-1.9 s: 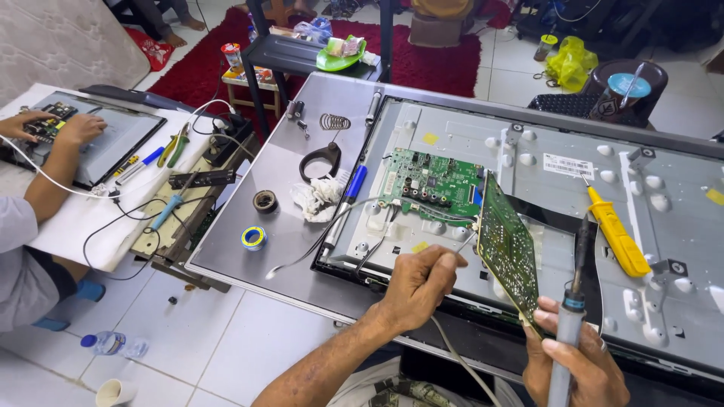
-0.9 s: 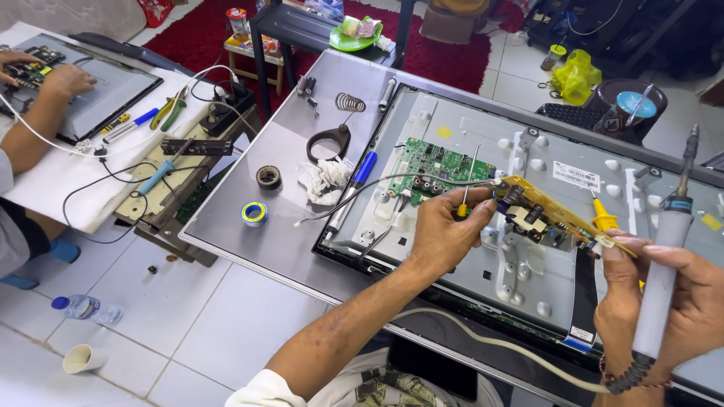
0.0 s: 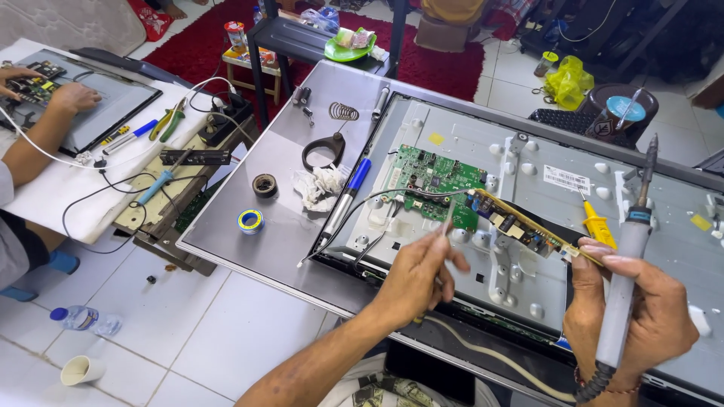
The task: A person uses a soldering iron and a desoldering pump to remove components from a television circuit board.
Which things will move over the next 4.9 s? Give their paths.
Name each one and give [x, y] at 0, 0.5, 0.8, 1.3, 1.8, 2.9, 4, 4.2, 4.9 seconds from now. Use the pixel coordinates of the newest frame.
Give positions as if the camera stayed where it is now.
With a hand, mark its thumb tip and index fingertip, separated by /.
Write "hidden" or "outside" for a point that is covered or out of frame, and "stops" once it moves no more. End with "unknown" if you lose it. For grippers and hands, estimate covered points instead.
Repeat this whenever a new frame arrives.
green and tan power supply circuit board: [529, 230] [519, 229] [517, 228] [517, 229] [526, 236] hidden [490, 244] [489, 248] [484, 252]
grey soldering iron with blue collar: [632, 243] [618, 242] [617, 241] [614, 241] [614, 241] [612, 239] [536, 303] [529, 311] [521, 325]
screwdriver with yellow and black handle: [442, 246] [432, 241] [420, 244] [422, 252] hidden hidden [430, 287] [423, 305] [425, 315]
left hand: [443, 238]/[466, 264] [431, 243]/[449, 245] [420, 262]/[433, 255] [399, 268]/[414, 256] [425, 261]/[456, 243] [524, 229]/[551, 241] [441, 285]/[397, 217] [430, 279]/[389, 230] [452, 246]/[453, 263]
right hand: [580, 247]/[611, 260] [566, 245]/[597, 261] [565, 244]/[595, 258] [564, 246]/[592, 262] [561, 249]/[594, 265] [560, 248]/[600, 254] [504, 298]/[513, 319] [503, 315]/[506, 326] [507, 358]/[499, 337]

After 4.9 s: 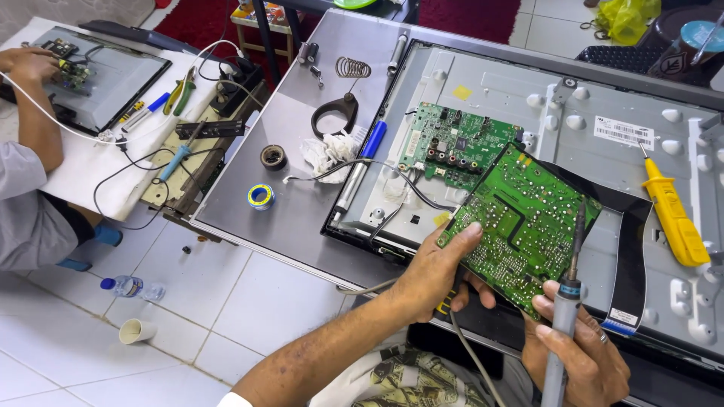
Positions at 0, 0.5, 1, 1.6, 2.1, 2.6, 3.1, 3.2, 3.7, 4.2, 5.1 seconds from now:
green and tan power supply circuit board: [519, 230] [519, 230] [535, 232] [537, 230] [538, 231] [532, 231] [539, 231] [539, 232] [537, 231] [530, 228] [529, 228]
grey soldering iron with blue collar: [563, 317] [577, 313] [553, 296] [556, 298] [550, 295] [589, 326] [615, 302] [615, 300] [596, 291] stops
left hand: [481, 224]/[481, 241] [483, 242]/[482, 251] [490, 244]/[451, 221] [477, 299]/[458, 224] [475, 281]/[460, 250] [466, 277]/[457, 250] [470, 276]/[459, 245] [469, 276]/[459, 246] [466, 276]/[459, 246] [463, 275]/[456, 241] [460, 276]/[453, 240]
right hand: [545, 355]/[535, 329] [540, 339]/[562, 335] [494, 319]/[536, 306] [507, 311]/[535, 304] [503, 310]/[533, 301] [540, 363]/[575, 340] [644, 316]/[634, 306] [638, 309]/[634, 303] [616, 292]/[613, 289] stops

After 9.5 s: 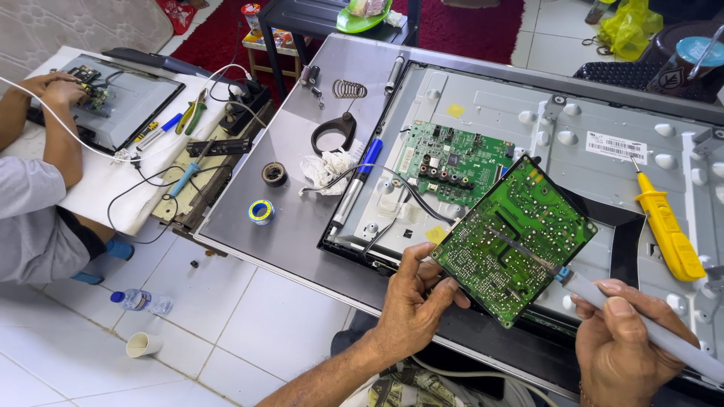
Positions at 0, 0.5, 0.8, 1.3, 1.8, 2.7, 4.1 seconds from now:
grey soldering iron with blue collar: [590, 293] [591, 294] [589, 294] [587, 295] [589, 296] [595, 296] [580, 307]
right hand: [614, 301]/[613, 299] [615, 304]/[615, 300] [614, 303]/[615, 301] [613, 308]/[610, 304] [611, 308]/[615, 304] [621, 310]/[619, 302] [591, 315]/[597, 304]

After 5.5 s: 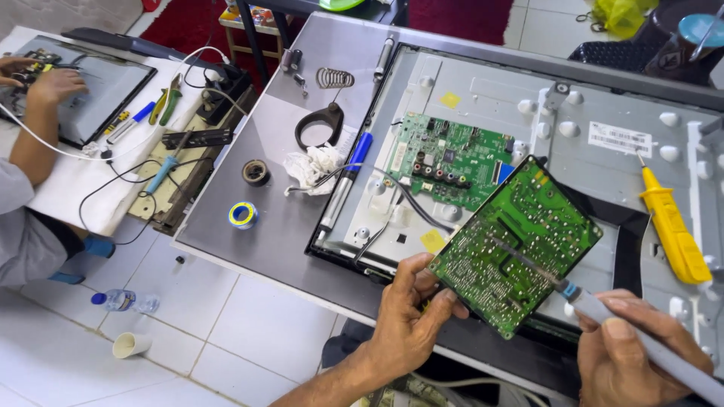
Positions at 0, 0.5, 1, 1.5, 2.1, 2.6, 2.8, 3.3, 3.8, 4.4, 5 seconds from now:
green and tan power supply circuit board: [516, 245] [522, 231] [522, 228] [517, 224] [525, 222] [521, 220] stops
grey soldering iron with blue collar: [595, 309] [595, 328] [605, 329] [614, 330] [610, 309] [597, 305] [599, 301] [599, 303] [597, 305] [607, 290] [605, 294]
screwdriver with yellow and black handle: [424, 303] [432, 291] [433, 282] [427, 278] [437, 275] [432, 276] [431, 277] stops
left hand: [450, 295]/[438, 258] [454, 284]/[440, 247] [454, 280]/[440, 246] [451, 280]/[433, 244] [458, 273]/[446, 236] [455, 274]/[439, 236] [454, 274]/[438, 237] [452, 276]/[437, 239] [453, 278]/[437, 239] [450, 275]/[435, 232] [452, 276]/[439, 238]
right hand: [610, 318]/[610, 308] [627, 360]/[613, 318] unknown

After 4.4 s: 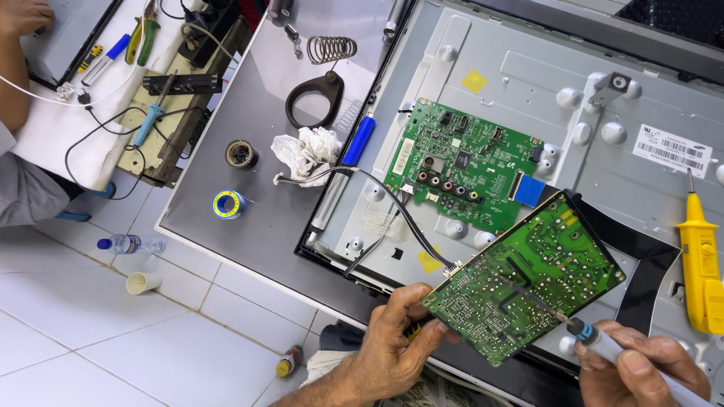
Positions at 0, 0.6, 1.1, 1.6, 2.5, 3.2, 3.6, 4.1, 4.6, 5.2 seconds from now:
green and tan power supply circuit board: [524, 277] [523, 278] [525, 278] [524, 279] [523, 279] [526, 281] [527, 282] [531, 284] [530, 283] [538, 283]
grey soldering iron with blue collar: [608, 347] [604, 350] [603, 352] [600, 358] [599, 364] [593, 362] [595, 361] [591, 361] [592, 362] [590, 353]
left hand: [439, 324]/[427, 281] [440, 324]/[431, 284] [440, 325]/[429, 283] [441, 324]/[431, 284] [440, 325]/[429, 284] [443, 325]/[432, 285] [443, 326]/[433, 286] [446, 327]/[437, 289] [447, 328]/[435, 288] [450, 321]/[431, 258]
right hand: [624, 357]/[625, 350] [626, 362]/[629, 350] [627, 365]/[632, 369] [614, 370]/[616, 364] [611, 382]/[615, 374] [607, 376]/[610, 366] [613, 377]/[618, 363] [613, 373]/[610, 363] [609, 374]/[609, 365] [598, 368]/[585, 363]

